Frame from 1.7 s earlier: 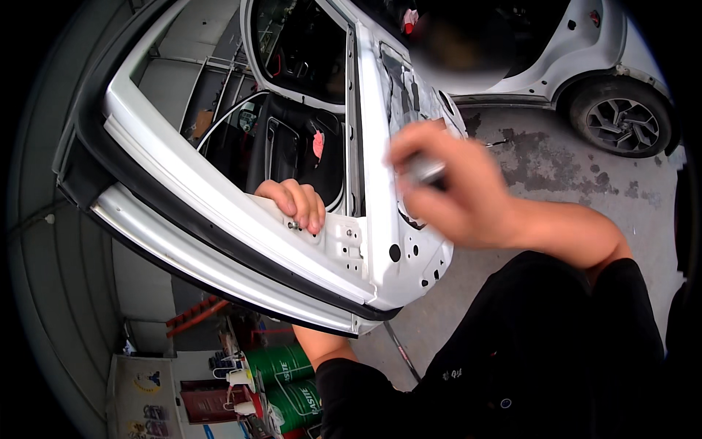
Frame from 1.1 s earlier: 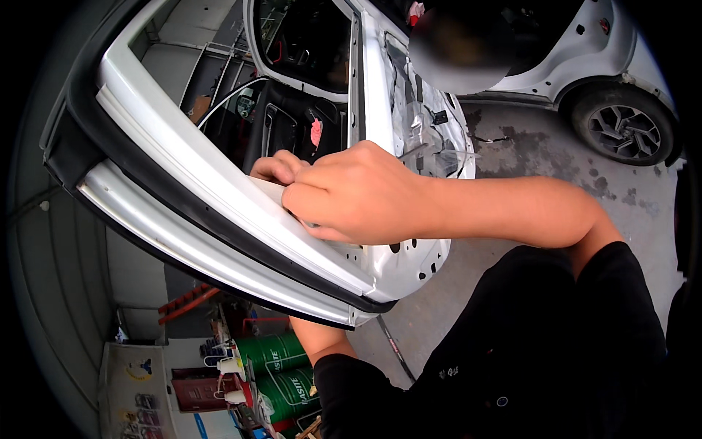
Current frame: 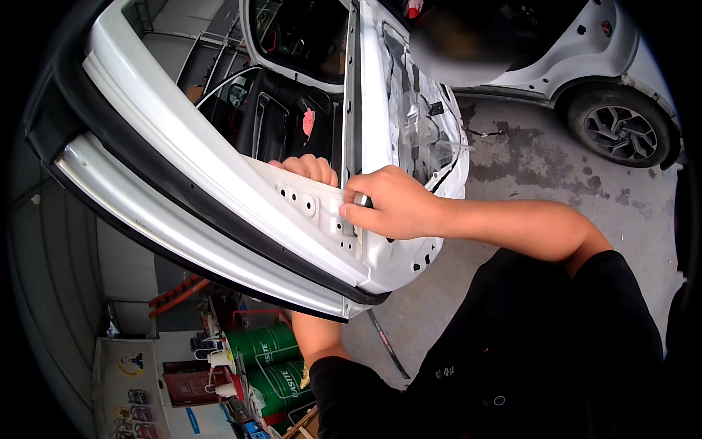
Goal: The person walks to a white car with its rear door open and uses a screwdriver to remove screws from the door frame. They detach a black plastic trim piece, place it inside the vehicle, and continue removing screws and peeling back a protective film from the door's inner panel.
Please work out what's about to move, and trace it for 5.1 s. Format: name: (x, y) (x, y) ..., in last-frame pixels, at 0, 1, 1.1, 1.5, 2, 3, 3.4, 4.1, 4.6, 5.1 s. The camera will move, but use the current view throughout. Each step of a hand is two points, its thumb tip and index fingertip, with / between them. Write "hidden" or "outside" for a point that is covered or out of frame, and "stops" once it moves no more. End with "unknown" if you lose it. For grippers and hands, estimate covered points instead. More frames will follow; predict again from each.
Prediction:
green-handled screwdriver with metal cap: (363, 201) (355, 212) (353, 217) (358, 200) (359, 198) (357, 207) (380, 189) (416, 213) (432, 223) (450, 201)
black triangular plastic trim piece: hidden hidden hidden hidden hidden hidden hidden (250, 183) (255, 184) (366, 277)
left hand: (273, 162)/(299, 191) (267, 166)/(295, 193) (267, 168)/(295, 195) (266, 166)/(295, 193) (268, 167)/(297, 194) (278, 182)/(299, 190) (288, 201)/(298, 192) (240, 202)/(253, 196) (216, 177)/(223, 169) (175, 314)/(195, 312)
right hand: (348, 212)/(357, 206) (351, 214)/(356, 207) (352, 215)/(358, 207) (350, 214)/(356, 213) (350, 214)/(357, 206) (350, 218)/(355, 206) (369, 204)/(375, 196) (410, 227)/(414, 221) (433, 234)/(431, 229) (446, 213)/(445, 207)

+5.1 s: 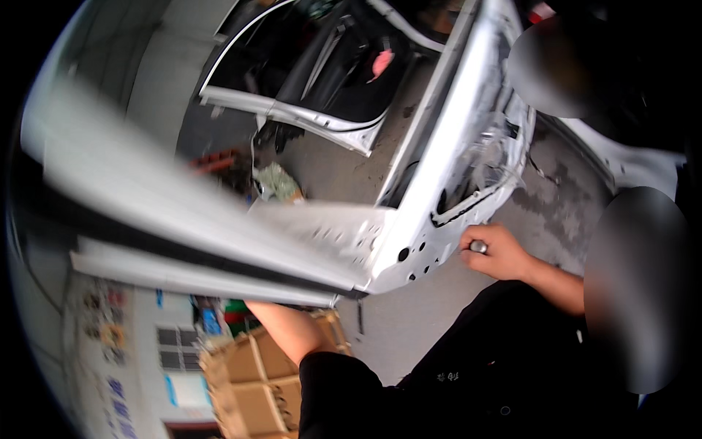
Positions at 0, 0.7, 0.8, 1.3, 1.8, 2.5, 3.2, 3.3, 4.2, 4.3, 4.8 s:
green-handled screwdriver with metal cap: (478, 247) (474, 344) (498, 355) (606, 361) (653, 323) (641, 325) (646, 321) (646, 320) stops
black triangular plastic trim piece: (369, 296) (413, 370) (457, 366) (568, 372) (580, 371) (570, 375) (573, 377) stops
small silver screw: hidden (454, 345) (479, 356) (589, 360) (595, 358) hidden hidden hidden hidden hidden (592, 358)
left hand: (191, 241)/(210, 243) (358, 344)/(390, 351) (404, 334)/(441, 346) (548, 334)/(578, 350) (568, 327)/(591, 341) (557, 330)/(580, 344) (562, 331)/(582, 345) (562, 331)/(582, 345) (568, 328)/(588, 343) stops
right hand: (468, 255)/(471, 249) (462, 347)/(460, 343) (487, 357)/(485, 354) (594, 362)/(599, 357) (602, 360)/(608, 352) (587, 360)/(596, 350) (592, 360)/(602, 352) (592, 360)/(602, 351) (595, 357)/(603, 348) (593, 358)/(601, 347) (599, 358)/(602, 353)

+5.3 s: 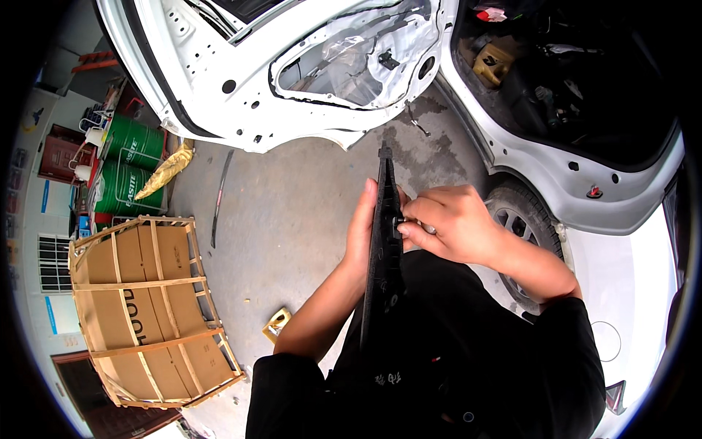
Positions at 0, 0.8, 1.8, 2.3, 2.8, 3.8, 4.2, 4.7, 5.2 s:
green-handled screwdriver with metal cap: (429, 228) (423, 233) (436, 217) (447, 223) (499, 207) (496, 243) (494, 244) (497, 246) (483, 244)
small silver screw: (401, 221) hidden (386, 199) (397, 199) (399, 197) (395, 202) stops
left hand: (363, 179)/(397, 210) (359, 184)/(395, 204) (357, 212)/(410, 201) (373, 217)/(422, 200) (376, 212)/(424, 200) (346, 231)/(408, 210) (349, 235)/(405, 214) unknown
right hand: (409, 226)/(415, 216) (399, 226)/(408, 219) (434, 229)/(424, 224) (439, 232)/(429, 222) (439, 224)/(431, 214) (427, 282)/(426, 270) (421, 283)/(425, 272) (424, 286)/(429, 275) (417, 288)/(425, 274)

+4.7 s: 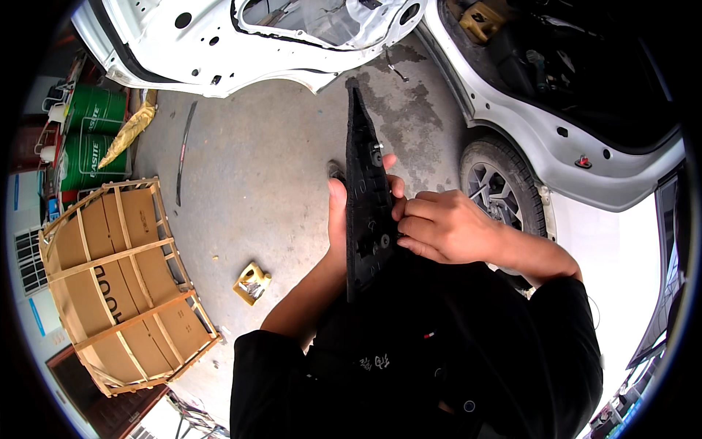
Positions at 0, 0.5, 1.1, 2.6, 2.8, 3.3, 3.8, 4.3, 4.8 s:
green-handled screwdriver with metal cap: (494, 202) (475, 198) (484, 190) hidden hidden hidden hidden hidden hidden
black triangular plastic trim piece: (365, 197) (363, 195) (378, 185) (430, 1) outside (469, 1) (480, 6) (487, 15) (489, 15)
small silver screw: (374, 146) (374, 147) (388, 141) hidden hidden hidden hidden hidden hidden
right hand: (408, 243)/(414, 230) (400, 245)/(409, 228) (409, 240)/(416, 222) (510, 54)/(511, 57) (534, 70)/(535, 74) (531, 91)/(535, 96) (538, 70)/(537, 72) (529, 72)/(529, 74) (528, 70)/(532, 72)

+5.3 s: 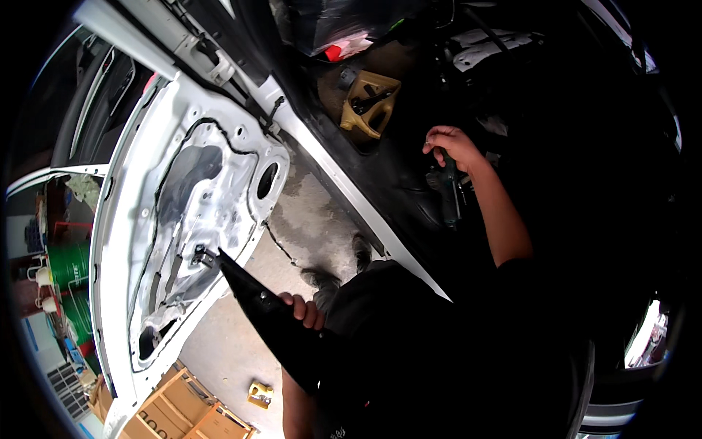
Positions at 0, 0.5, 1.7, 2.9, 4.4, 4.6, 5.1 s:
green-handled screwdriver with metal cap: (451, 170) (332, 226) (311, 326) hidden hidden hidden (359, 280)
black triangular plastic trim piece: (280, 324) (282, 317) (267, 308) (279, 304) (282, 294) (281, 294) (271, 297)
small silver screw: (263, 294) (267, 279) hidden hidden hidden hidden hidden
left hand: (265, 316)/(288, 302) (248, 323)/(292, 285) (240, 316)/(277, 280) (256, 314)/(292, 278) (264, 305)/(306, 283) (262, 306)/(298, 277) (249, 318)/(279, 280)
right hand: (429, 139)/(429, 143) (320, 235)/(316, 235) (300, 342)/(297, 332) (318, 341)/(319, 330) (318, 334)/(320, 323) (316, 334)/(317, 326) (307, 340)/(312, 330)

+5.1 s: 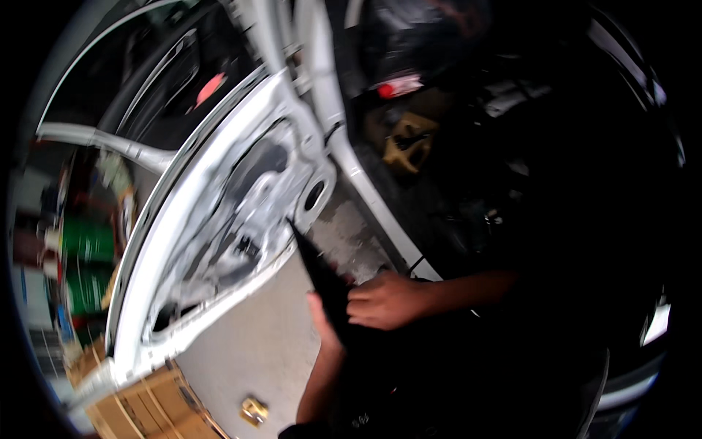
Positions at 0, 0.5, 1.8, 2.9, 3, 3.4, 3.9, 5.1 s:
black triangular plastic trim piece: (325, 281) (321, 276) (357, 220) (518, 188) (521, 185) (519, 188) (511, 183) hidden
left hand: (300, 297)/(333, 269) (295, 274)/(328, 253) (342, 222)/(332, 222) (298, 317)/(295, 315) (303, 313)/(300, 308) (306, 326)/(299, 323) (320, 322)/(313, 318) (325, 363)/(318, 362)
right hand: (357, 321)/(364, 312) (354, 302)/(360, 298) (390, 239)/(386, 252) (525, 199)/(520, 200) (531, 194)/(526, 194) (541, 194)/(535, 192) (525, 187)/(522, 186) (538, 173)/(534, 172)

